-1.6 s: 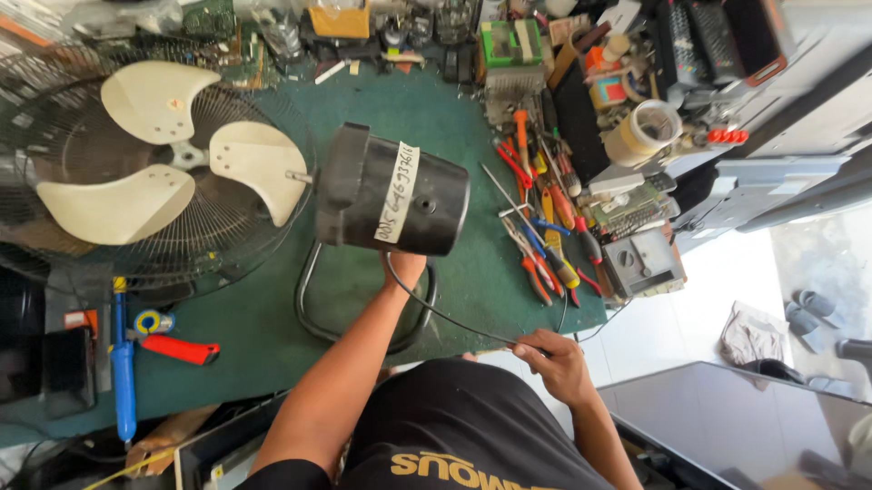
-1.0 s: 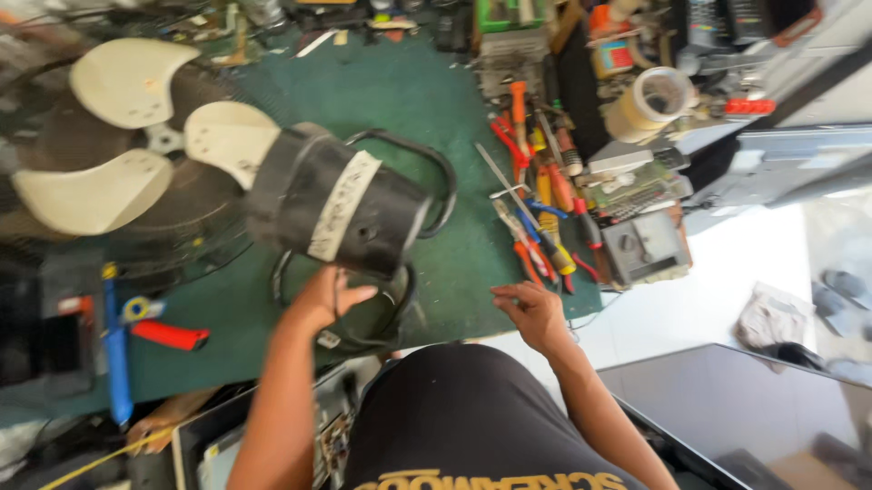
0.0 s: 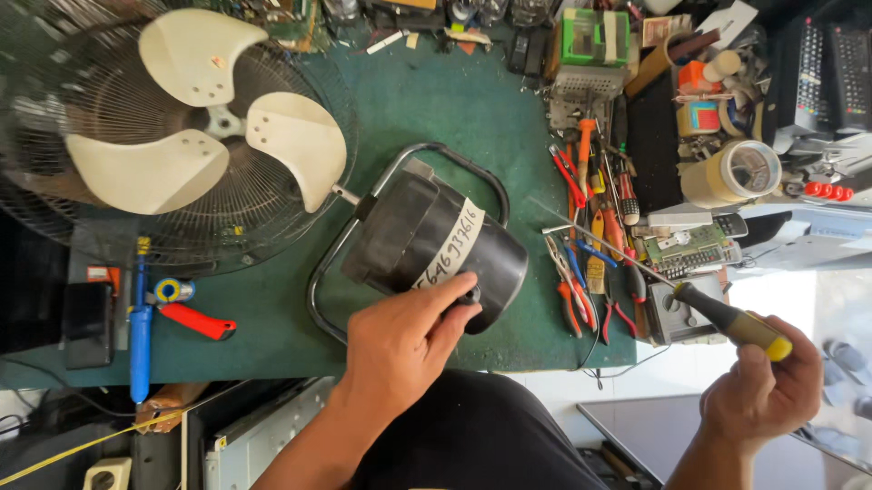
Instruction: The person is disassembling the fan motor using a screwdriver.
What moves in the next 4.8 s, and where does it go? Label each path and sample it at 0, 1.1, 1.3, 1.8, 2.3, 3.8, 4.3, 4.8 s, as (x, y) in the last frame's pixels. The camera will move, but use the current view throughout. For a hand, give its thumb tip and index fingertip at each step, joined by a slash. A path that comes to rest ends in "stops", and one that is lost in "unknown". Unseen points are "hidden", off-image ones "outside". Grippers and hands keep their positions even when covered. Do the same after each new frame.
black fan motor on metal stand: (433, 248) (434, 247) (433, 243) (428, 239) (430, 237) (446, 261) (454, 262) (435, 241)
long screwdriver with yellow and black handle: (668, 283) (569, 316) (573, 319) (567, 327) (582, 322) (548, 309) stops
small black knob: (470, 294) (469, 289) (465, 285) (461, 286) (458, 287) hidden (524, 309) (405, 387)
left hand: (475, 313)/(469, 286) (483, 312)/(462, 297) (479, 307)/(459, 291) (478, 306)/(474, 291) (484, 302)/(474, 290) (438, 313)/(455, 238) (449, 324)/(469, 225) (398, 410)/(400, 394)
right hand: (756, 359)/(776, 332) (551, 323)/(543, 316) (553, 323)/(544, 315) (547, 328)/(539, 318) (555, 322)/(544, 315) (471, 296)/(504, 279) (546, 340)/(540, 293) (443, 383)/(441, 359)

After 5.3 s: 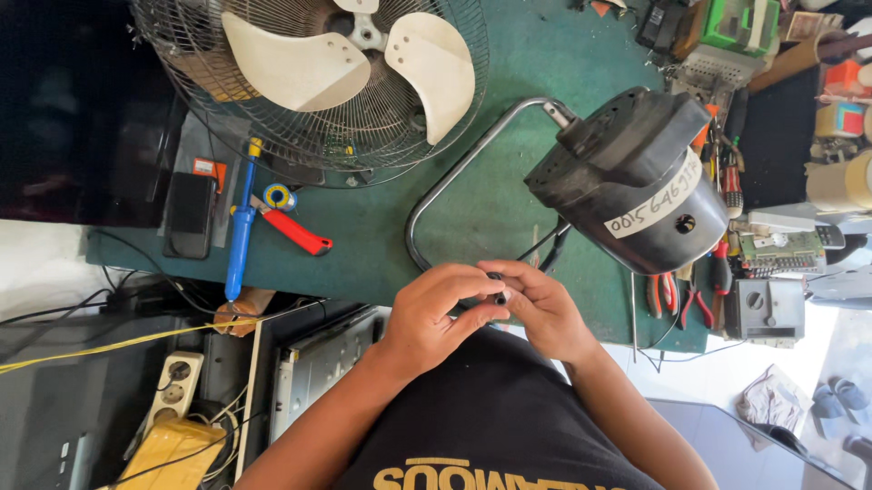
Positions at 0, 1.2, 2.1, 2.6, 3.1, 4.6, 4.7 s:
black fan motor on metal stand: (634, 180) (634, 180) (634, 180) (616, 133) (547, 61) (518, 29) (521, 35)
long screwdriver with yellow and black handle: (634, 302) (634, 302) (780, 314) (828, 357) (764, 310) outside outside
left hand: (504, 310)/(502, 291) (431, 233)/(425, 222) (727, 338)/(708, 246) (648, 214)/(616, 107) (571, 106)/(529, 0) (534, 59)/outside (537, 62)/outside
right hand: (505, 298)/(488, 271) (589, 340)/(586, 331) (755, 329)/(745, 306) (785, 431)/(757, 385) (771, 388)/(781, 349) outside/(838, 296) (871, 300)/(798, 280)

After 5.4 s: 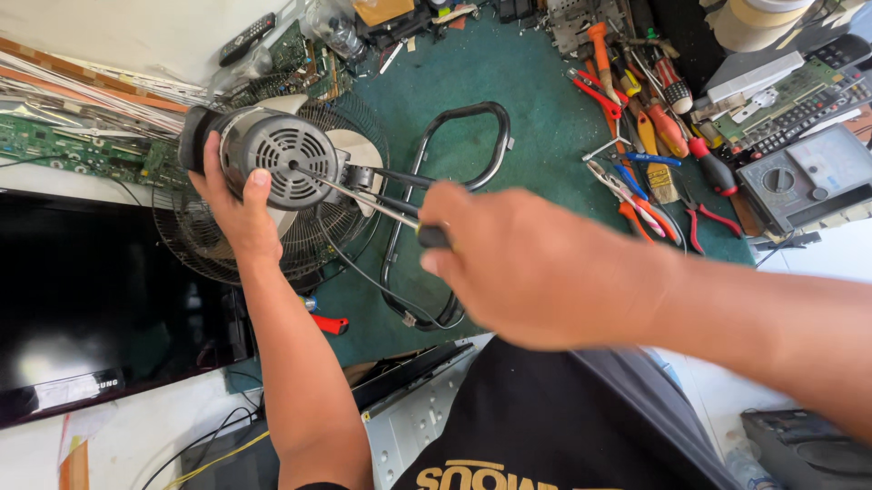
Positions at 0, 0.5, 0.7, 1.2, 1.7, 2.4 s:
black fan motor on metal stand: (266, 157) (346, 182) (389, 193) (379, 207) (407, 196) (399, 190)
long screwdriver with yellow and black handle: (381, 208) (573, 231) (610, 251) (598, 240) (580, 232) (609, 233)
left hand: (259, 178)/(215, 145) (410, 221)/(326, 176) (464, 231)/(374, 189) (411, 257)/(343, 242) (404, 272)/(399, 273) (382, 244)/(426, 234)
right hand: (438, 270)/(440, 232) (658, 269)/(643, 212) (688, 306)/(691, 265) (665, 293)/(654, 272) (629, 259)/(636, 275) (570, 239)/(582, 237)

